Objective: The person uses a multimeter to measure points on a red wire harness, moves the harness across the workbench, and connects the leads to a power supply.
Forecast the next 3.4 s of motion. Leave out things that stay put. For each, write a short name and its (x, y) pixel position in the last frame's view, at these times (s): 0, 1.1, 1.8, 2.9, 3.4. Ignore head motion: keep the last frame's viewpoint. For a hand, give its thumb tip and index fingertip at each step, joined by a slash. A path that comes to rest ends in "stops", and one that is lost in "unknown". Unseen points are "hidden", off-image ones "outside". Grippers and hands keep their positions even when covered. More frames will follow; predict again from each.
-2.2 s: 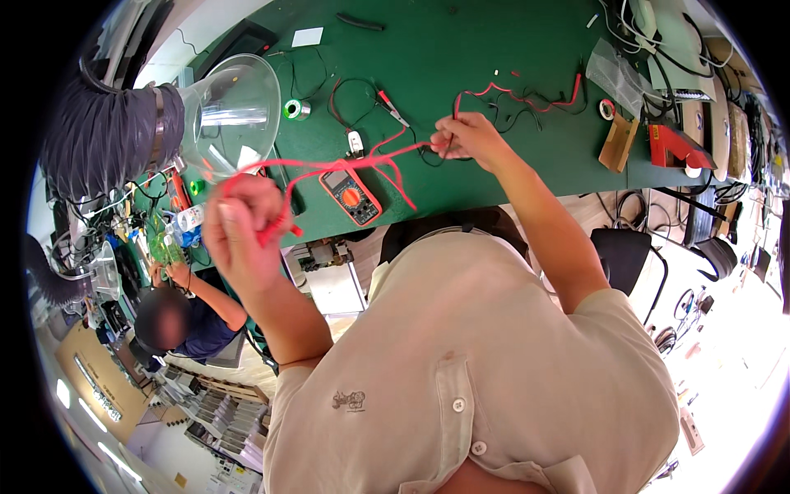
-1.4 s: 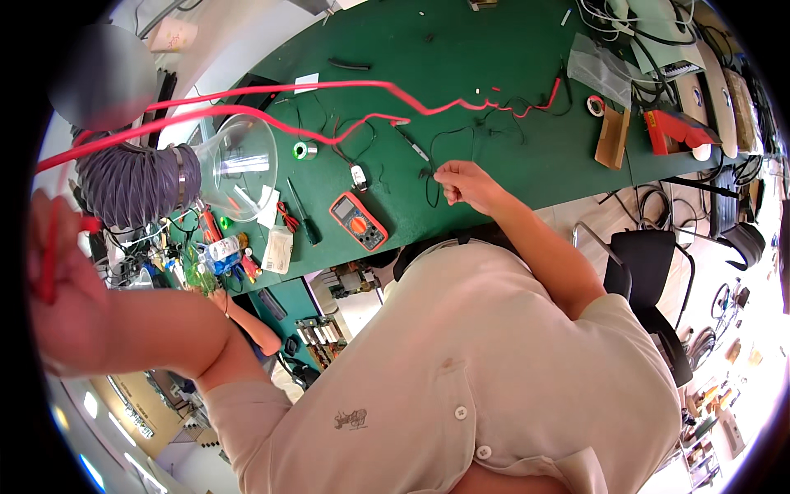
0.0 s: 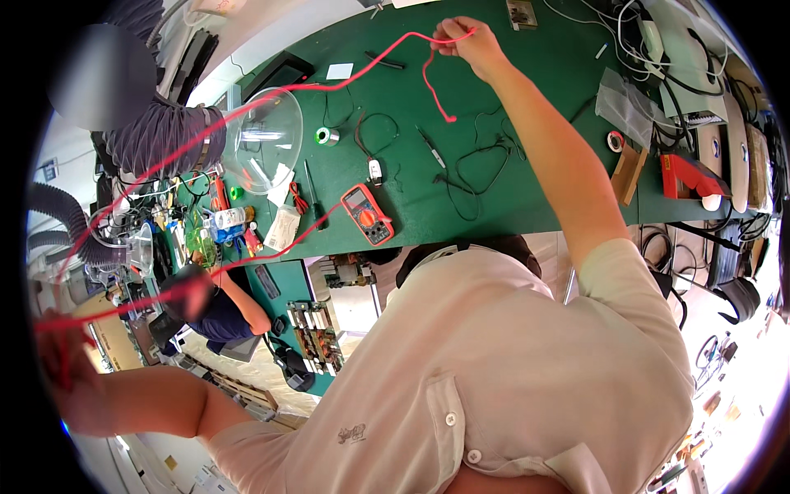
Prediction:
red test lead: hidden (495, 129) (430, 153) (483, 151) (481, 151)
red test lead: (302, 86) (540, 102) (563, 164) (566, 181) (564, 177)
right hand: (444, 23)/(439, 32) (579, 112)/(582, 102) (493, 212)/(492, 178) (475, 232)/(474, 231) (464, 211)/(463, 217)

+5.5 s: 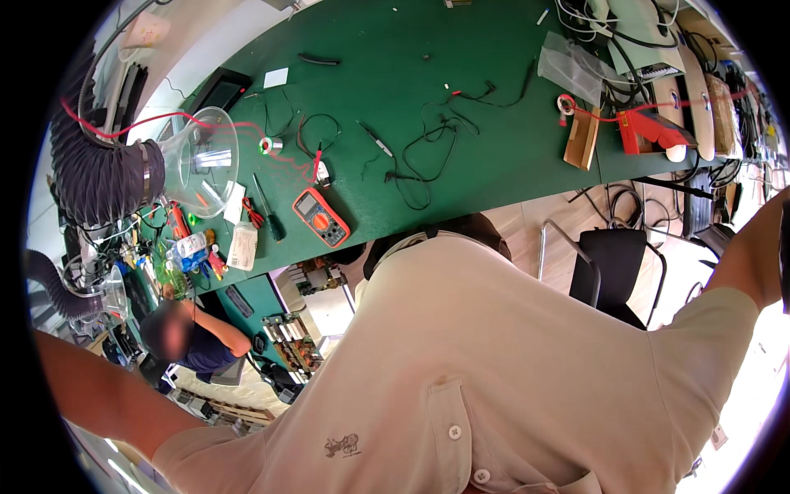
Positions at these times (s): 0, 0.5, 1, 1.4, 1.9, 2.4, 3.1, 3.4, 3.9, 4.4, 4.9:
orange digital multimeter: (321, 217) (321, 217) (321, 217) (321, 217) (321, 217) (321, 217) (321, 217) (321, 217) (275, 240) (291, 231) (308, 223)
red test lead: hidden hidden (313, 114) (387, 107) (391, 106) (344, 73) (334, 105) stops
red test lead: hidden (580, 108) (466, 84) (465, 83) (465, 87) (465, 89) (451, 121) (436, 141) (429, 148) stops

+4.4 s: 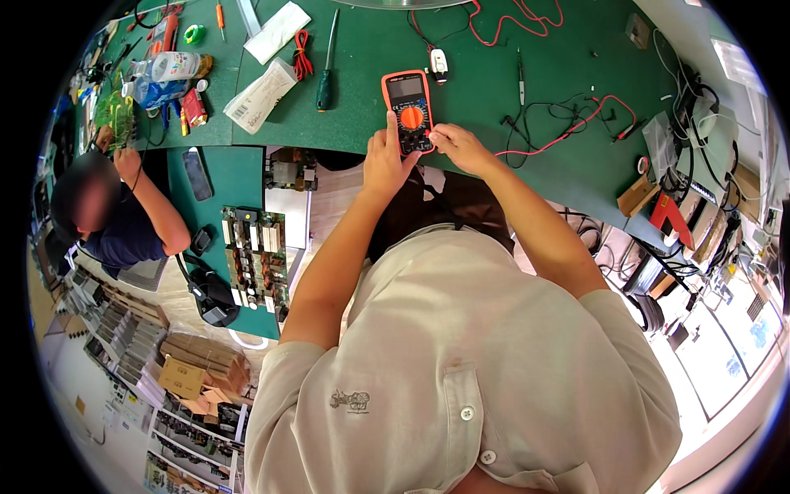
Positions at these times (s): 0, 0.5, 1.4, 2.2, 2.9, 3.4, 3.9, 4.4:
red test lead: (573, 128) (572, 130) (582, 144) (587, 141) (601, 149) (600, 150) (579, 137) (573, 139)
left hand: (415, 155)/(389, 112) (415, 156)/(390, 112) (466, 134)/(461, 124) (467, 161)/(462, 168) (459, 181)/(452, 182) (450, 181)/(446, 186) (378, 115)/(365, 104) (403, 158)/(387, 113)
right hand: (431, 135)/(432, 138) (433, 134)/(436, 143) (487, 114)/(474, 143) (477, 148)/(462, 162) (461, 172)/(466, 184) (465, 177)/(471, 187) (455, 145)/(458, 146) (427, 138)/(435, 135)

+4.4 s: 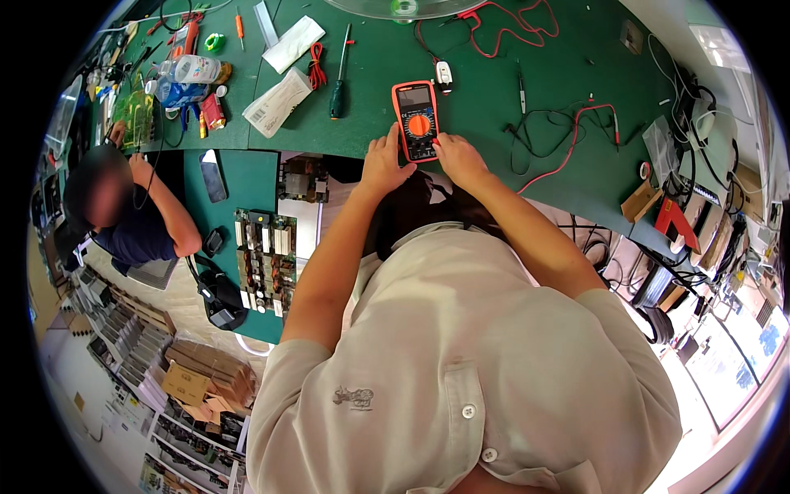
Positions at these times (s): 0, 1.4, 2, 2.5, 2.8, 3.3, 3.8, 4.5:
black test lead: (536, 131) (536, 131) (536, 131) (536, 131) (536, 131) (534, 128) (524, 128) (506, 128)
left hand: (411, 166)/(395, 122) (411, 166)/(398, 122) (411, 164)/(399, 120) (409, 165)/(398, 123) (409, 164)/(394, 125) (406, 164)/(400, 157) (467, 174)/(464, 150) (456, 106)/(452, 98)
right hand: (433, 146)/(441, 143) (435, 140)/(445, 142) (435, 141)/(444, 140) (433, 140)/(442, 138) (494, 140)/(502, 129) (489, 144)/(491, 137) (466, 167)/(466, 150) (515, 144)/(512, 140)

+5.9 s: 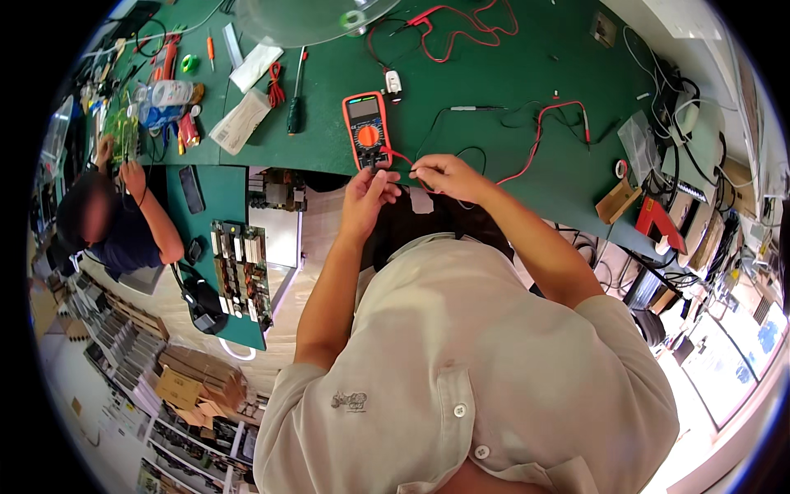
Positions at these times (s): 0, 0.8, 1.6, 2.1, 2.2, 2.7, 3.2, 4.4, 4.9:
black test lead: (469, 151) (444, 155) stops
left hand: (381, 173)/(389, 171) (387, 159)/(388, 173) (377, 157)/(377, 167) (377, 157)/(372, 171) (378, 156)/(372, 170) (362, 145)/(343, 140) (360, 145)/(353, 137) stops
right hand: (420, 169)/(414, 174) (407, 181)/(409, 182) (405, 177)/(406, 180) (402, 177)/(405, 180) (402, 176)/(407, 180) (391, 168)/(401, 143) (389, 158)/(395, 155) (389, 154)/(397, 154) (395, 151)/(398, 152)

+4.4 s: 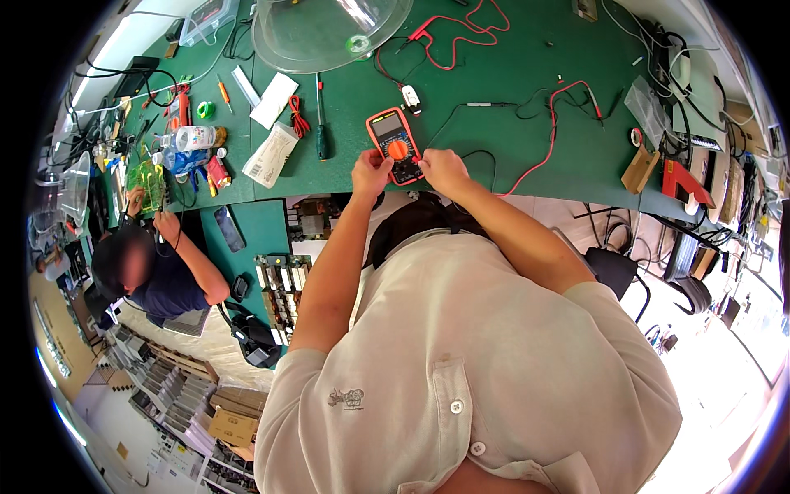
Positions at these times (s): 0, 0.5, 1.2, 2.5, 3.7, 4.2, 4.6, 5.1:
orange digital multimeter: (395, 146) (396, 146) (392, 134) (385, 130) stops
red test lead: (551, 146) (552, 145) (548, 152) (552, 146) (407, 81) (408, 77) (441, 97) (441, 97)
black test lead: (474, 152) (474, 152) (476, 152) (548, 140) (395, 79) (405, 80) (441, 104) (441, 104)
left hand: (391, 159)/(383, 153) (390, 157)/(383, 153) (413, 176)/(425, 161) (488, 186)/(469, 191) (329, 86)/(325, 96) (364, 75)/(355, 69) (409, 51)/(401, 38) (397, 45)/(391, 40)
right hand: (421, 164)/(428, 164) (426, 160)/(428, 161) (439, 203)/(450, 200) (590, 92)/(595, 90) (465, 148)/(464, 134) (470, 142)/(469, 118) (494, 180)/(503, 154) (540, 179)/(542, 159)

